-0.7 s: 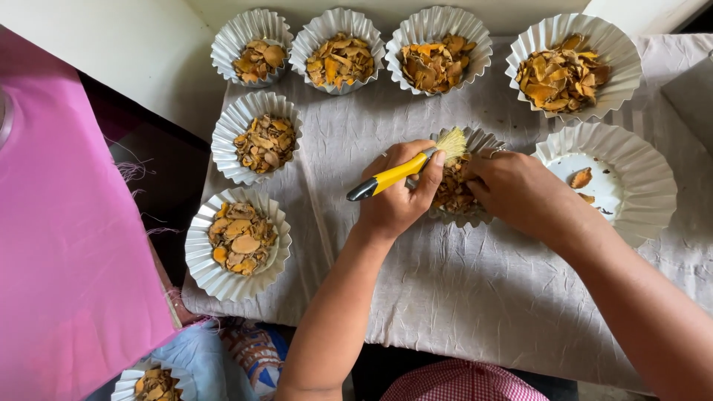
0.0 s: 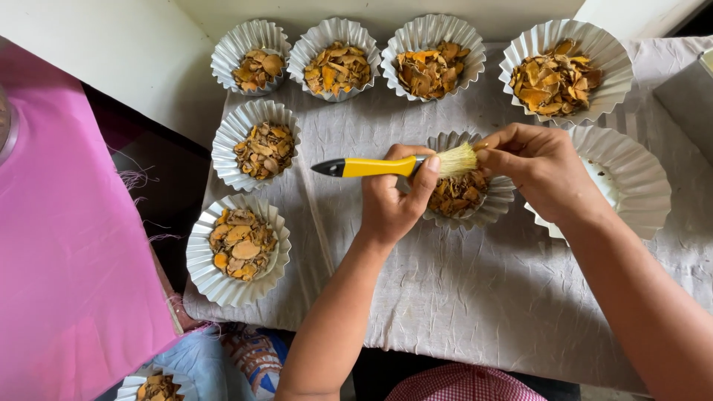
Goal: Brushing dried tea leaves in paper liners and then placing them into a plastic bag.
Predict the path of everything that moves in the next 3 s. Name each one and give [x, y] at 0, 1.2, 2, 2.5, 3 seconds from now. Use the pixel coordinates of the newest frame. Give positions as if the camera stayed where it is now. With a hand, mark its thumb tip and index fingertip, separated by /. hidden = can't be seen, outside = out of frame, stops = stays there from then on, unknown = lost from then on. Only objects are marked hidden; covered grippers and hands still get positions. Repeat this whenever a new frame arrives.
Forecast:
yellow-handled brush: [394, 167] [386, 156] [413, 173] [392, 155] [382, 156]
left hand: [434, 164]/[434, 159] [419, 148]/[418, 144] [450, 165]/[449, 158] [429, 152]/[434, 149] [418, 155]/[421, 154]
right hand: [481, 157]/[480, 152] [443, 203]/[439, 189] [495, 163]/[484, 156] [488, 169]/[483, 153] [566, 195]/[567, 170]

